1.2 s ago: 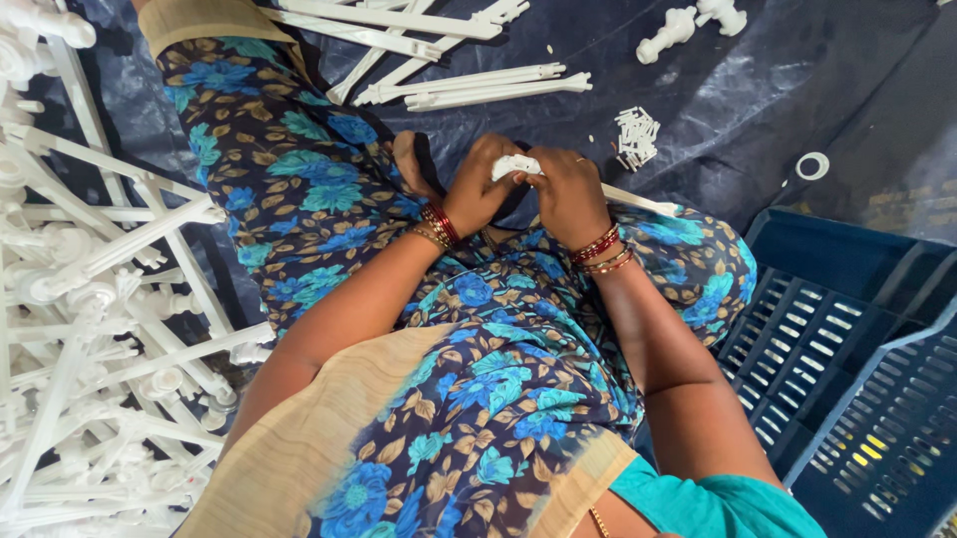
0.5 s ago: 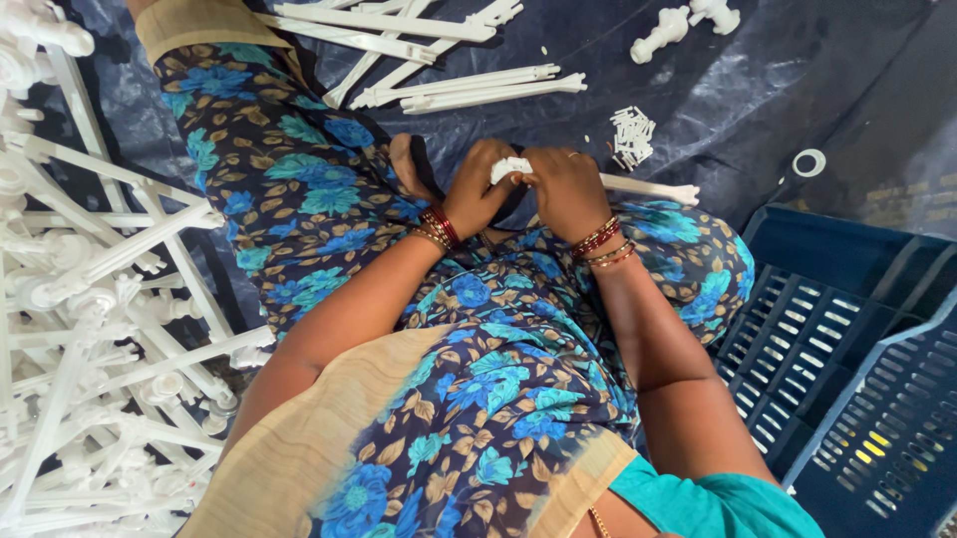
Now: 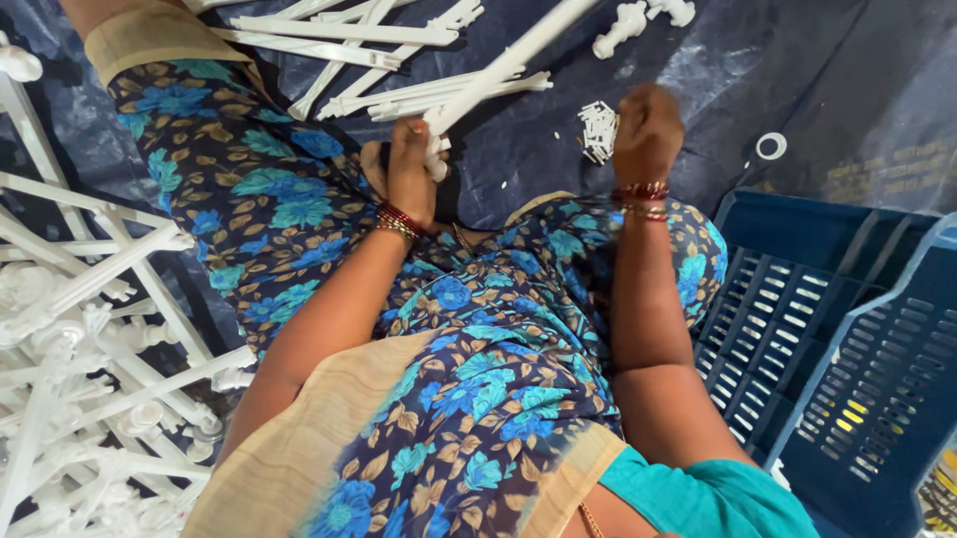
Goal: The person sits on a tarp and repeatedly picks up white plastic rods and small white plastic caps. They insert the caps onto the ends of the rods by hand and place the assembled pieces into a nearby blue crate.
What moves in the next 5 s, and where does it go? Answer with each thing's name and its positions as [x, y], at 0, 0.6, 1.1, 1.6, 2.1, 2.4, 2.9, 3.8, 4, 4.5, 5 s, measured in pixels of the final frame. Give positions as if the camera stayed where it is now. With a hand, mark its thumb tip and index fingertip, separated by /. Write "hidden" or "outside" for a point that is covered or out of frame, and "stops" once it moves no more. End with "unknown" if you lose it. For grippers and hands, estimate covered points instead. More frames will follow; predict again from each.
white plastic rod with forked end: [523, 52] [534, 56] [558, 82] [556, 105] [548, 89] [550, 133] [551, 182] [473, 102] hidden hidden hidden
white plastic tap-shaped cap: [435, 152] [445, 153] [454, 164] [457, 164] [456, 160] [450, 153] [458, 163] [299, 85] hidden hidden hidden
white plastic rod with forked end: [425, 90] [425, 90] [425, 90] [425, 90] [425, 90] [425, 90] [425, 90] [425, 90] [425, 90] [425, 90] [447, 95]
white plastic tap-shaped cap: [621, 28] [621, 28] [621, 28] [621, 28] [621, 28] [621, 28] [621, 28] [621, 28] [621, 28] [451, 113] [448, 121]
left hand: [421, 126]/[428, 124] [431, 131]/[438, 129] [446, 145]/[454, 143] [456, 153]/[461, 149] [458, 156]/[460, 143] [452, 148]/[456, 144] [454, 144]/[458, 150] [377, 108]/[381, 95] [399, 107]/[406, 105] [419, 109]/[429, 98] [451, 116]/[445, 105]
right hand: [632, 101]/[631, 95] [583, 120]/[591, 116] [460, 162]/[465, 158] [472, 165]/[474, 170] [481, 161]/[477, 167] [461, 177]/[479, 144] [458, 181]/[474, 157] [543, 133]/[552, 99] [550, 23]/[542, 6] [527, 85]/[515, 62] [502, 86]/[508, 57]

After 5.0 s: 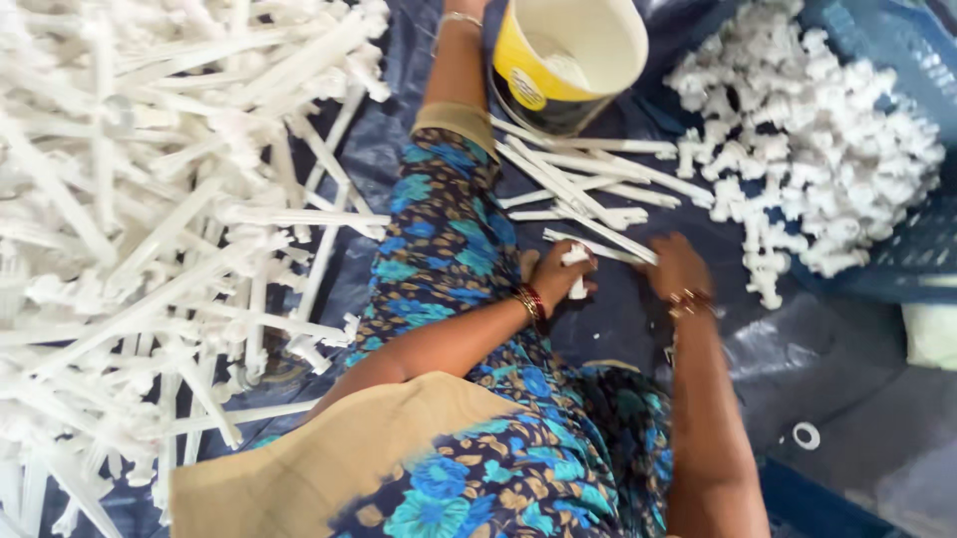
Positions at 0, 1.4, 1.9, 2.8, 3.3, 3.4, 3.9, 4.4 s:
white plastic rod with forked end: [610, 248] [748, 315] [739, 310] [758, 313] [714, 276] [715, 275] [702, 272] [706, 277]
white plastic tap-shaped cap: [576, 267] [600, 302] [603, 304] [592, 302] [581, 300] stops
left hand: [590, 264]/[588, 255] [612, 317]/[612, 300] [613, 317]/[615, 301] [599, 301]/[595, 298] [576, 279]/[577, 282] [575, 279]/[578, 282] [578, 284]/[580, 288] [578, 293]/[581, 294]
right hand: [639, 263]/[651, 249] [627, 320]/[632, 306] [620, 317]/[628, 306] [639, 318]/[661, 298] [671, 348]/[673, 351] [672, 349]/[673, 347] [595, 305]/[600, 303] [594, 306]/[597, 304]

